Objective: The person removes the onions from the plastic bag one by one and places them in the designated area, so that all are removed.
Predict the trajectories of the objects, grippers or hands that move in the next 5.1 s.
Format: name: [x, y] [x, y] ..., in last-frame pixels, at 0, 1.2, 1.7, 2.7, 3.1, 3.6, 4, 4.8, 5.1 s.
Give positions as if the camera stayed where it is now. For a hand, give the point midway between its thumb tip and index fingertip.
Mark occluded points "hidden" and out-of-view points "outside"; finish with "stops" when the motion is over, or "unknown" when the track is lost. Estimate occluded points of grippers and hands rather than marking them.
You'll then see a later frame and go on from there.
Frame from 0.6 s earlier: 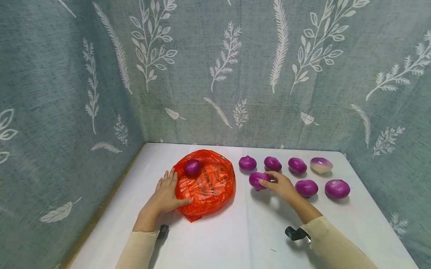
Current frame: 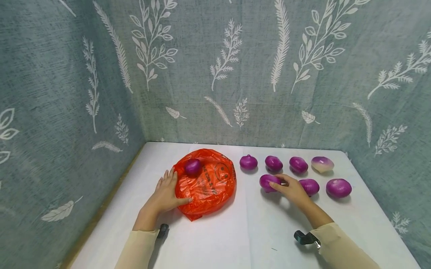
right hand: [266, 178] [273, 181] [273, 184] [253, 169] [232, 166] [211, 166] [200, 165] [189, 163] [189, 164]

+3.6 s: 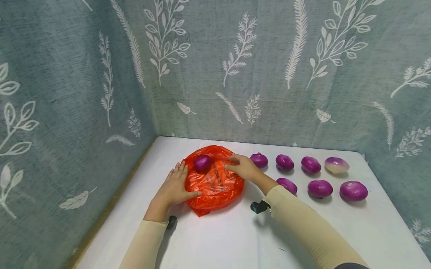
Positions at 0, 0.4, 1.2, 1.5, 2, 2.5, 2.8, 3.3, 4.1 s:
purple onion: [203, 163] [203, 163] [203, 163] [203, 163] [200, 169] [218, 165] [227, 167] [234, 171] [248, 180]
right hand: [221, 162] [209, 162] [199, 159] [198, 160] [196, 164] [214, 162] [223, 164] [231, 167] [246, 176]

